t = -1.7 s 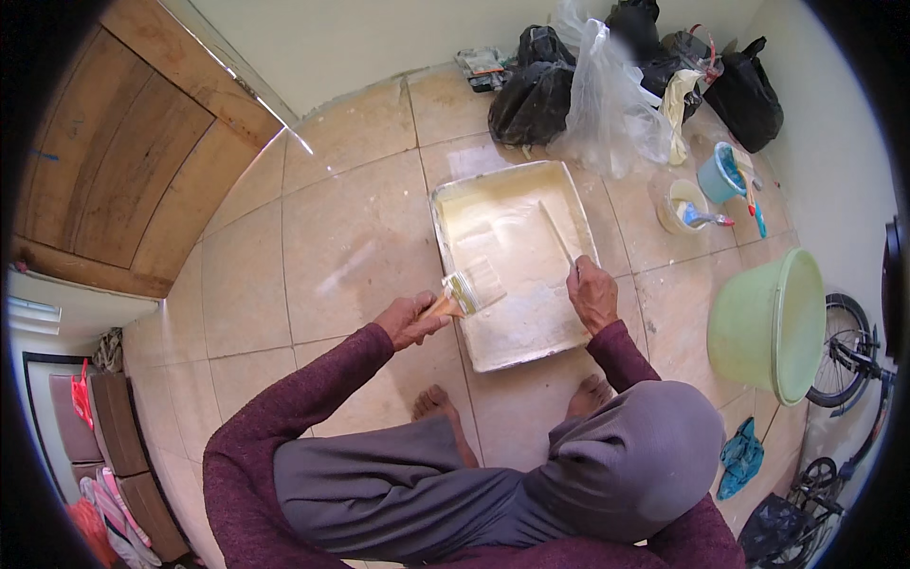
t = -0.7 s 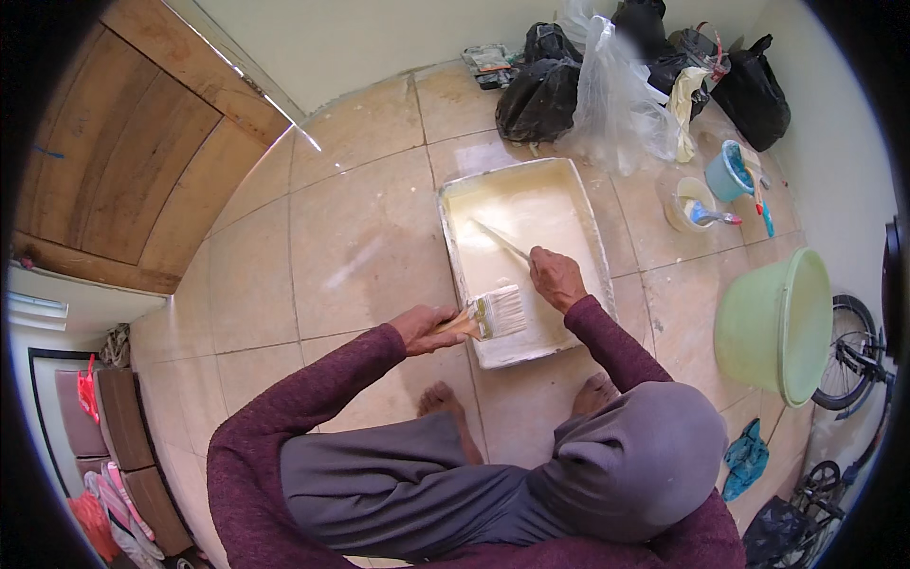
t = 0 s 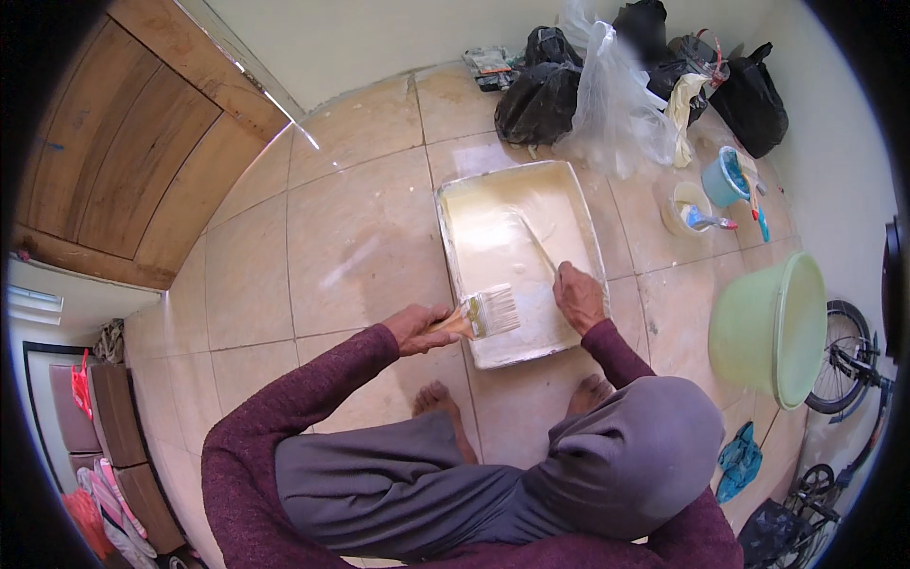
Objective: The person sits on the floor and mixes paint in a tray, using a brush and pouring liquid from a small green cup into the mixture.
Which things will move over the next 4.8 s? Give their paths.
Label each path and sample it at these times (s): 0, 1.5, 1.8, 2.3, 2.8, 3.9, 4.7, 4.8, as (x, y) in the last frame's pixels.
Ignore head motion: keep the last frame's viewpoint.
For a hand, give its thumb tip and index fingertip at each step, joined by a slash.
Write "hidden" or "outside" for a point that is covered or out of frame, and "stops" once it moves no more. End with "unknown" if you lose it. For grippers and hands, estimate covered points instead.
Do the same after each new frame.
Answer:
wide paintbrush with red-tipped wooden handle: (466, 319) (473, 314) (468, 316) (464, 316) (466, 317) (471, 353) (491, 361) (490, 361)
paint-coated wooden stirring stick: (542, 249) (526, 249) (540, 255) (563, 232) (519, 256) (537, 253) (527, 245) (540, 245)
left hand: (460, 338)/(444, 333) (465, 335)/(453, 330) (463, 335)/(450, 331) (460, 335)/(446, 332) (459, 338)/(445, 335) (470, 373)/(460, 371) (486, 368)/(493, 385) (481, 370)/(485, 387)
right hand: (558, 276)/(563, 278) (554, 271)/(556, 269) (561, 281)/(564, 280) (578, 262)/(583, 264) (544, 275)/(548, 274) (558, 270)/(563, 271) stops

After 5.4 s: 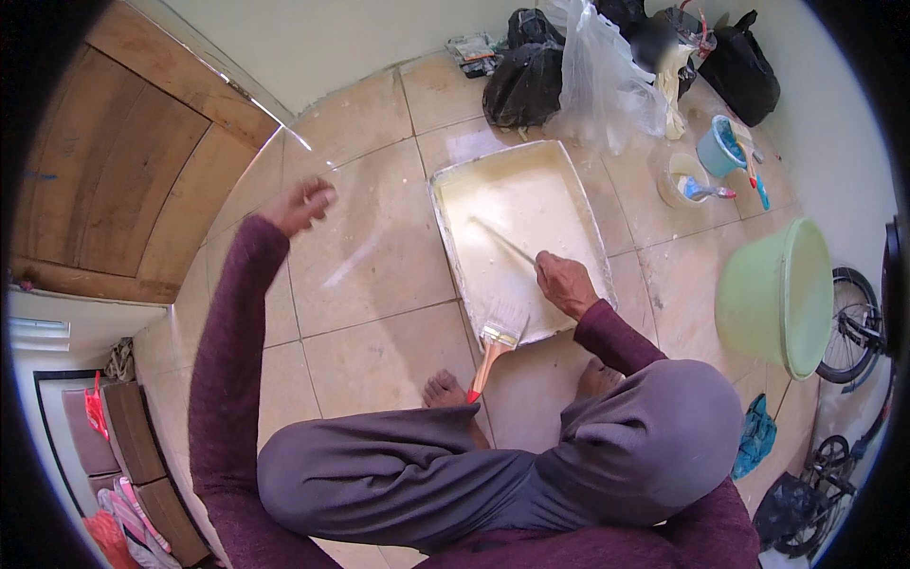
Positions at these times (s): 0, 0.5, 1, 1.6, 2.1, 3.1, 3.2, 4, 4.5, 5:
paint-coated wooden stirring stick: (510, 245) (562, 210) (508, 227) (512, 218) (526, 214) (529, 222) (538, 221) (534, 221) (512, 234) (537, 218)
left hand: (334, 199)/(332, 196) (320, 191)/(313, 198) (322, 181)/(317, 190) (320, 178)/(316, 185) (319, 180)/(314, 185) (321, 183)/(316, 188) (321, 183)/(315, 189) (325, 182)/(318, 188) stops
right hand: (544, 268)/(548, 266) (572, 235)/(577, 237) (526, 250)/(531, 249) (534, 237)/(538, 237) (539, 242)/(544, 242) (547, 244)/(552, 245) (550, 245)/(554, 247) (546, 247)/(551, 249) (536, 249)/(542, 250) (552, 241)/(555, 244)

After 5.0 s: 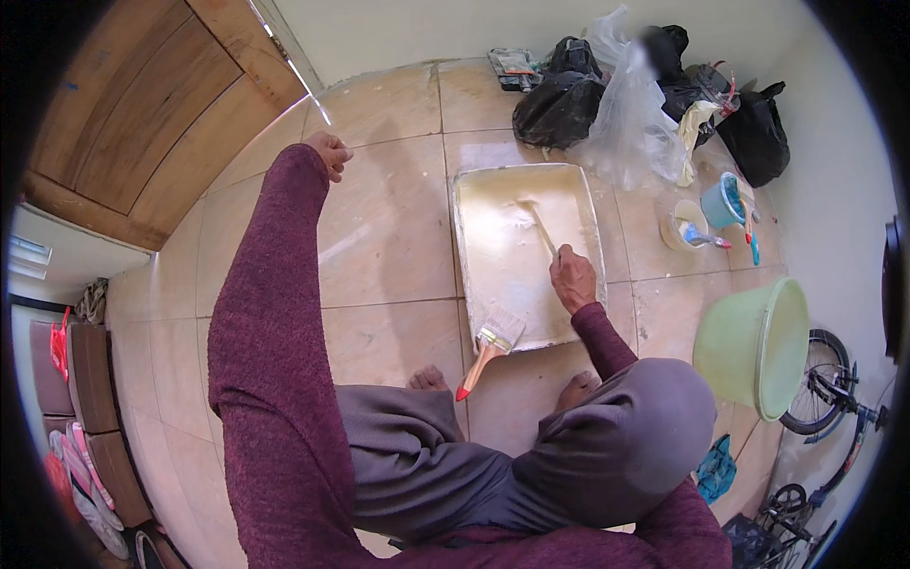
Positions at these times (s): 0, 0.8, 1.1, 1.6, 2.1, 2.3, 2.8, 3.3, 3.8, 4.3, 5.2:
paint-coated wooden stirring stick: (546, 235) (551, 236) (549, 236) (526, 246) (528, 238) (532, 238) (529, 238) (557, 232) (529, 246) (543, 237) (523, 227)
right hand: (556, 259)/(559, 262) (561, 259)/(565, 261) (555, 262)/(558, 264) (542, 265)/(547, 267) (547, 262)/(550, 265) (548, 261)/(551, 263) (548, 261)/(552, 263) (560, 258)/(563, 260) (546, 261)/(550, 263) (553, 261)/(556, 262) (527, 254)/(530, 251)

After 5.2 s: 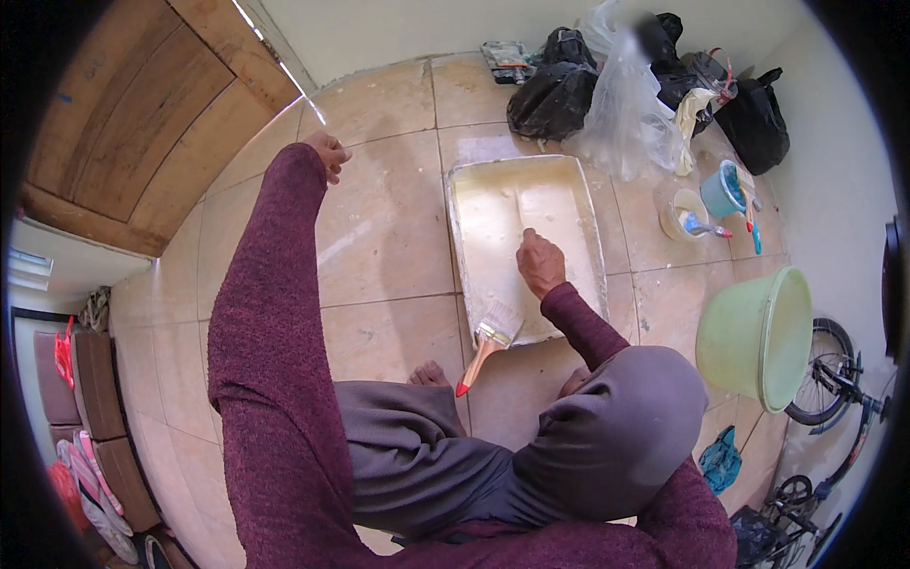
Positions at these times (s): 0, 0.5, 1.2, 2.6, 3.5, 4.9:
paint-coated wooden stirring stick: (522, 220) (493, 240) (557, 235) (553, 221) (531, 225) (560, 240)
right hand: (526, 248)/(530, 245) (515, 261)/(517, 258) (567, 255)/(570, 257) (559, 247)/(565, 246) (548, 250)/(553, 249) (578, 269)/(583, 269)

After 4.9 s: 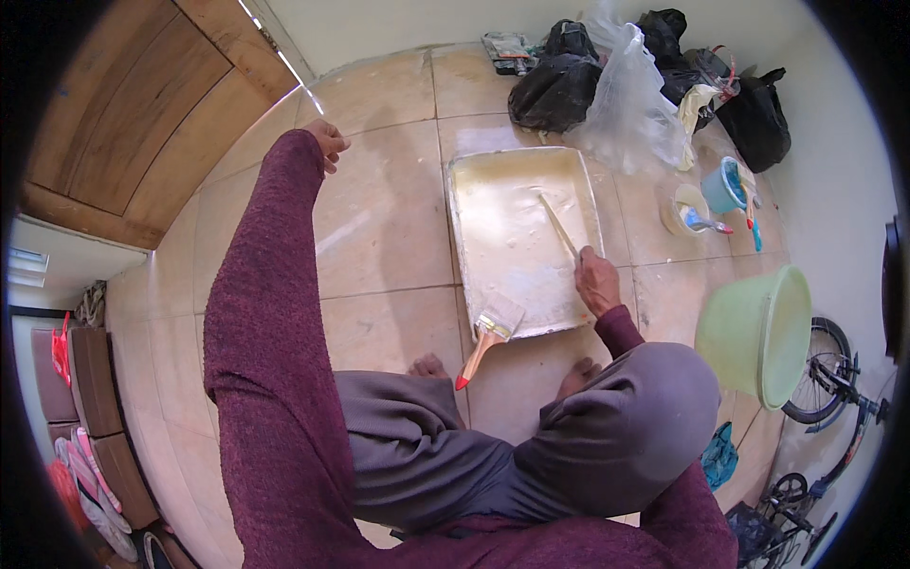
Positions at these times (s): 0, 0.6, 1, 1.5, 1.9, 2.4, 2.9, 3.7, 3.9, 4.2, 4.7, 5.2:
paint-coated wooden stirring stick: (562, 232) (554, 226) (548, 229) (540, 222) (545, 227) (562, 229) (561, 226) (564, 288) stops
left hand: (351, 142)/(341, 148) (355, 138)/(345, 145) (351, 142)/(342, 146) (353, 142)/(344, 146) (354, 142)/(345, 145) (352, 142)/(342, 146) (357, 136)/(347, 140) (339, 140)/(331, 143) (338, 141)/(331, 144) (324, 142)/(318, 147) (306, 158)/(298, 164) (317, 150)/(307, 156)
right hand: (579, 262)/(584, 262) (569, 256)/(573, 254) (565, 259)/(570, 257) (560, 249)/(562, 247) (561, 253)/(563, 251) (576, 263)/(580, 261) (572, 254)/(576, 255) (694, 337)/(693, 342) (771, 349)/(768, 349) (765, 332)/(765, 325) (739, 327)/(740, 328) (740, 320)/(740, 321)

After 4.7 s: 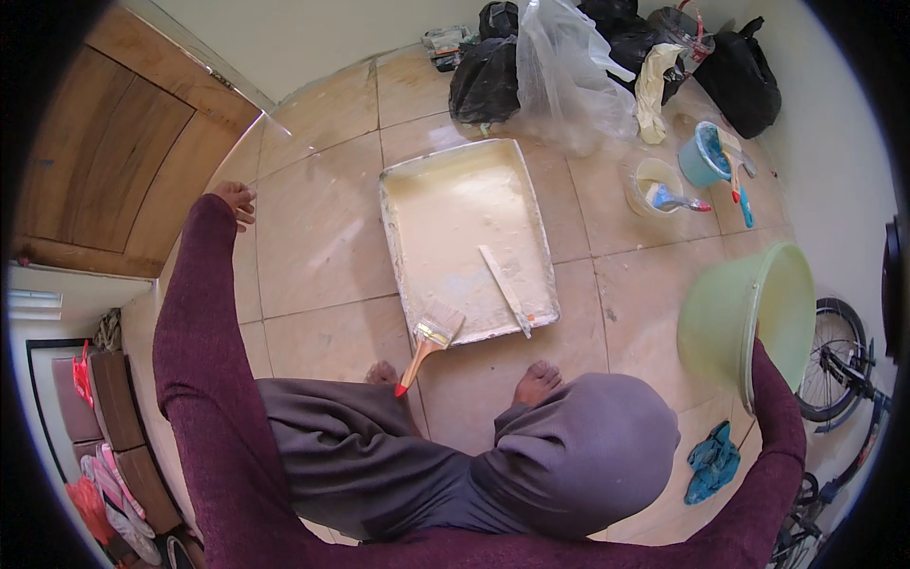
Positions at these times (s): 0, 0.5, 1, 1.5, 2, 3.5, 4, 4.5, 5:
small translucent green cup: hidden hidden hidden (795, 309) (621, 215) (644, 184) (778, 332) hidden hidden
left hand: (255, 192)/(250, 198) (263, 183)/(257, 189) (267, 183)/(263, 188) (280, 175)/(277, 179) (293, 165)/(290, 171) (296, 161)/(292, 166) (319, 146)/(313, 151) (312, 148)/(308, 151) (303, 154)/(299, 158)
right hand: (737, 313)/(739, 313) (738, 304)/(738, 306) (751, 302)/(746, 304) (811, 331)/(814, 326) (646, 234)/(660, 220) (684, 185)/(687, 195) (795, 314)/(801, 325) (542, 325)/(557, 319) (542, 313)/(551, 307)

